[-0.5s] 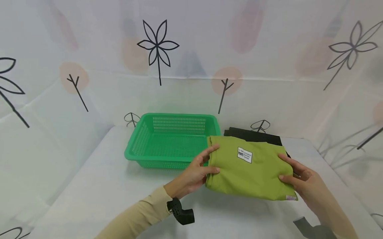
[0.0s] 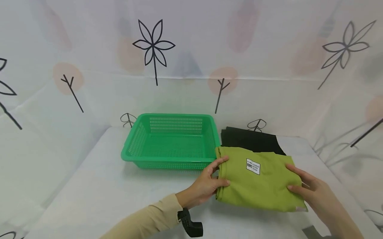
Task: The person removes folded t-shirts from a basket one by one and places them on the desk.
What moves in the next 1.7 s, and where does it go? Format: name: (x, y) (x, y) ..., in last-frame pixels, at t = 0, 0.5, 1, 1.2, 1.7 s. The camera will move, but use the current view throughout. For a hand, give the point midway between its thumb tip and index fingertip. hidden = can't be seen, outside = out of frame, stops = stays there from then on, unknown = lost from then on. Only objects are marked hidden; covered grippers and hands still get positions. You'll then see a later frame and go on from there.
folded lime green t-shirt: (259, 180) (268, 192) (274, 197) stops
left hand: (235, 171) (245, 185) (252, 190) (254, 192) (251, 194)
right hand: (293, 175) (300, 186) (304, 191) (304, 192) (303, 197)

